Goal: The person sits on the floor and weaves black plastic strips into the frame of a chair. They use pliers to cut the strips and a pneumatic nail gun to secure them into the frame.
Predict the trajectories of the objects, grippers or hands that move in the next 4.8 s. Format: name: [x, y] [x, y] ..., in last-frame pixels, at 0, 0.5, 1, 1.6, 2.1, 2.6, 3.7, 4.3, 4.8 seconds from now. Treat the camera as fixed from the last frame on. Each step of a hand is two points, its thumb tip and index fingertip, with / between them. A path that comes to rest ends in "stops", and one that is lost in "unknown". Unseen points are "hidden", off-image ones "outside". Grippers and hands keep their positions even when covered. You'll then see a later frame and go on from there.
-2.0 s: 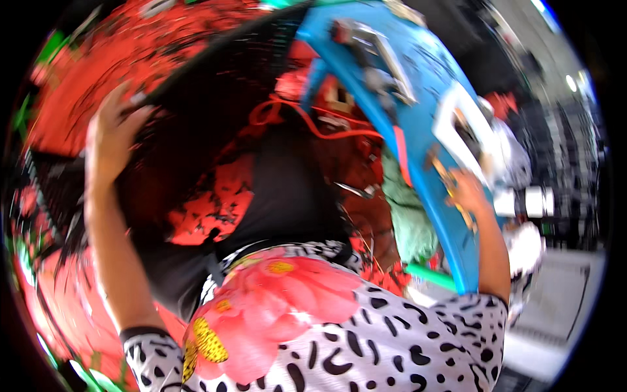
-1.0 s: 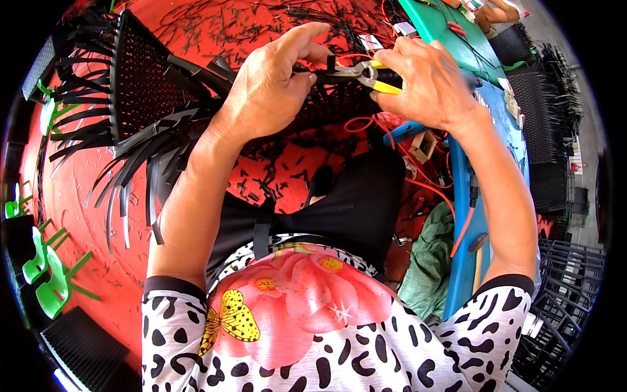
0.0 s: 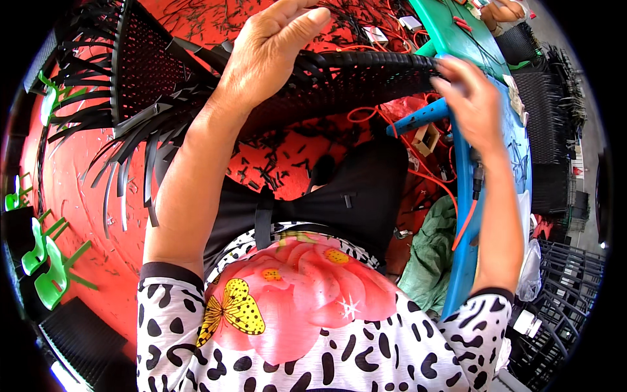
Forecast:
black woven chair frame: [289, 93] [283, 100] [285, 103] [268, 92] [283, 94] [279, 99] [290, 94] stops
left hand: [321, 9]/[317, 2] [320, 5]/outside [324, 12]/outside [357, 72]/[380, 39] [329, 65]/[320, 60] [332, 76]/[324, 67] [324, 79]/[337, 60] [314, 77]/[342, 58] [313, 74]/[337, 58]
right hand: [434, 81]/[439, 58] [327, 64]/[319, 44] [323, 68]/[320, 49] [355, 61]/[363, 70] [364, 56]/[360, 77] [342, 5]/[370, 31] [342, 49]/[325, 49] [331, 51]/[319, 48] [338, 59]/[326, 62]

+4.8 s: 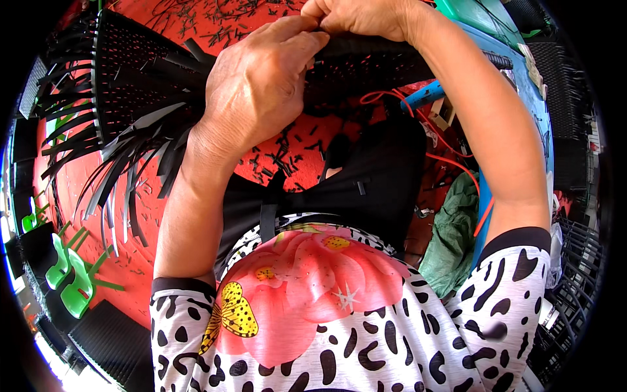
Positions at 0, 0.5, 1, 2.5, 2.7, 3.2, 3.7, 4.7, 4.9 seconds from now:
black woven chair frame: [274, 86] [264, 91] [261, 94] [314, 84] [311, 71] [275, 73] [269, 82] [252, 88] [252, 82]
grey pneumatic nail gun: [504, 103] [504, 103] [504, 103] [504, 103] [504, 103] [501, 98] [565, 118] [369, 114] [376, 124]
left hand: [293, 59]/[317, 37] [298, 60]/[314, 36] [303, 62]/[312, 39] [298, 59]/[292, 50] [308, 46]/[305, 33] [311, 67]/[313, 43] [309, 54]/[314, 35] [310, 56]/[321, 42] [317, 56]/[327, 44]
right hand: [325, 37]/[312, 41] [319, 72]/[318, 64] [340, 45]/[356, 45] [417, 51]/[426, 35] [408, 40]/[410, 7] [482, 97]/[492, 102] [558, 120]/[555, 118] [455, 171]/[432, 121] [460, 162]/[447, 141]

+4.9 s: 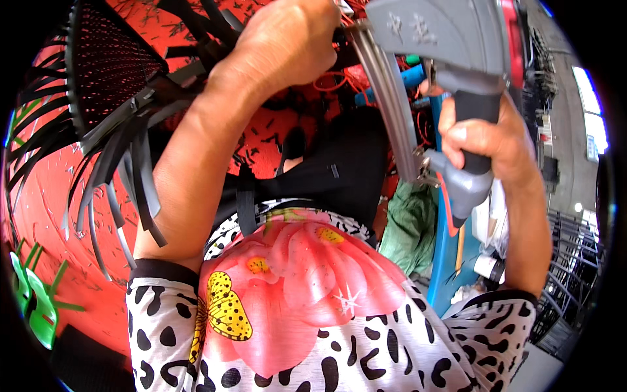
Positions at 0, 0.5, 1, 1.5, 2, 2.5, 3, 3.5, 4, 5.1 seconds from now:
black woven chair frame: [245, 59] [260, 62] [264, 59] [307, 57] [290, 40] [282, 46] [264, 50] [269, 50] [269, 55] [280, 64]
yellow-handled pliers: [482, 135] [482, 135] [482, 135] [482, 135] [475, 147] [494, 83] [389, 15] [382, 14] [485, 127] [488, 145]
grey pneumatic nail gun: [460, 83] [514, 119] [489, 103] [487, 92] [470, 83] stops
left hand: [316, 40]/[325, 31] [311, 35]/outside [300, 39]/outside [271, 32]/outside [279, 17]/outside outside [312, 5]/outside [314, 10]/[318, 6] [318, 31]/[312, 5] outside
right hand: [455, 130]/[439, 117] [477, 122]/[464, 111] [466, 100]/[469, 98] [448, 75]/[461, 74] [471, 157]/[477, 129] [473, 82]/[480, 67] [355, 42]/[374, 11] [351, 31]/[372, 15] [475, 124]/[487, 130] [319, 41]/[332, 18]

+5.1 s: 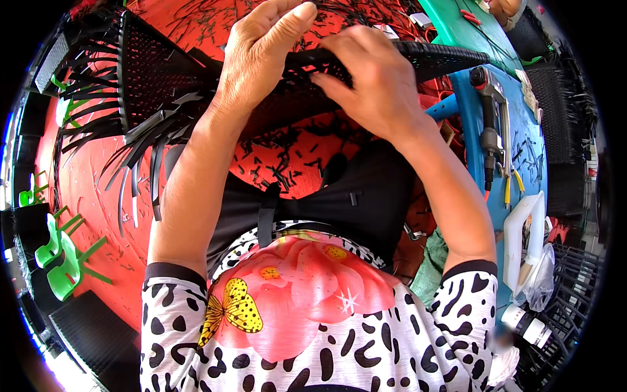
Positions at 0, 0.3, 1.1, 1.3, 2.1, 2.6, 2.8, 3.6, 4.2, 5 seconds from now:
black woven chair frame: [284, 98] [276, 101] [269, 101] [263, 94] [264, 101] [273, 100] [266, 102] [268, 103] [262, 108] [259, 112]
left hand: [300, 11]/[298, 7] [303, 21]/[301, 12] [330, 74]/[313, 60] [322, 69]/[305, 55] [310, 80]/[296, 69] [297, 77]/[315, 55] [301, 78]/[316, 59] [297, 82]/[316, 63] [296, 70]/[298, 23] [299, 86]/[290, 37]
right hand: [321, 73]/[329, 50] [323, 69]/[328, 52] [329, 8]/[339, 31] outside/[323, 22] [283, 5]/[306, 20] [295, 45]/[306, 48] [308, 44]/[301, 38] [314, 69]/[303, 69] [310, 100]/[313, 76] [328, 75]/[327, 66]

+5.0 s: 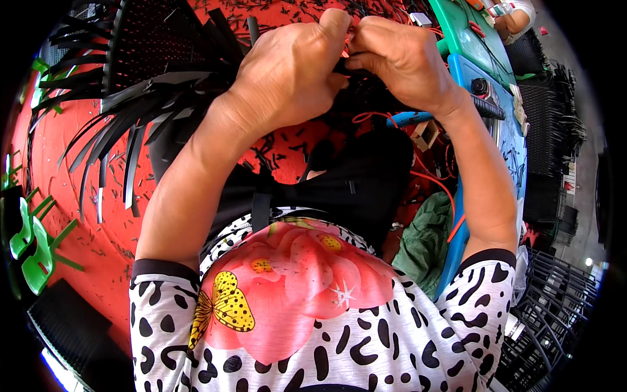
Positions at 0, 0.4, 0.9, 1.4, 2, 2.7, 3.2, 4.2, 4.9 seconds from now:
black woven chair frame: [279, 88] [237, 86] [229, 91] [232, 95] [290, 64] [250, 75] [260, 60] [268, 65] [273, 67]
grey pneumatic nail gun: [485, 103] [485, 103] [485, 103] [485, 103] [493, 119] [509, 127] [507, 108] [469, 84] [505, 127]
left hand: [331, 68]/[341, 15] [339, 83]/[345, 60] [344, 90]/[351, 70] [345, 96]/[344, 89] [342, 49]/[342, 39] [355, 49]/[354, 46] [338, 52]/[346, 37] [331, 46]/[350, 37] [340, 54]/[339, 35]
right hand: [356, 62]/[360, 53] [342, 58]/[355, 59] [345, 63]/[349, 69] [442, 113]/[455, 92] [483, 107]/[498, 108] [498, 131]/[501, 131] [492, 174]/[487, 161] [471, 157]/[456, 145] [497, 119]/[499, 113]

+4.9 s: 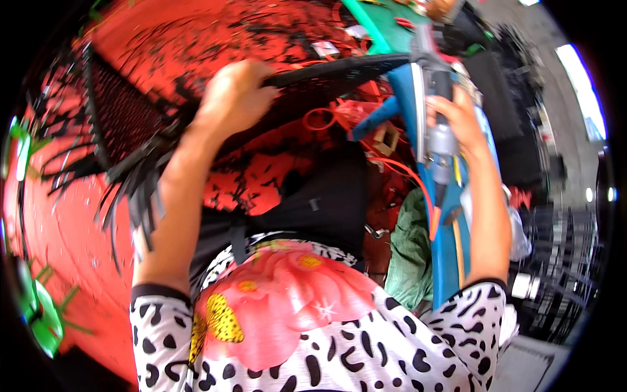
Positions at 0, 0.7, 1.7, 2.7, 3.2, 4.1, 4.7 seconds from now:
black woven chair frame: [220, 118] [252, 106] [199, 103] [193, 119] [205, 115] [225, 122] [251, 113]
yellow-handled pliers: [458, 169] [458, 169] [308, 57] [467, 121] [459, 153] stops
left hand: [271, 93]/[268, 76] [245, 88]/[245, 70] [252, 79]/[268, 46] [282, 81]/[277, 55] [328, 190]/[336, 175] [248, 77]/[240, 66] [243, 95]/[257, 74]
right hand: [427, 99]/[429, 93] [438, 110]/[456, 105] [322, 88]/[331, 54] [460, 121]/[468, 119] [367, 90]/[370, 67] [262, 63]/[268, 61] [278, 70]/[278, 64]

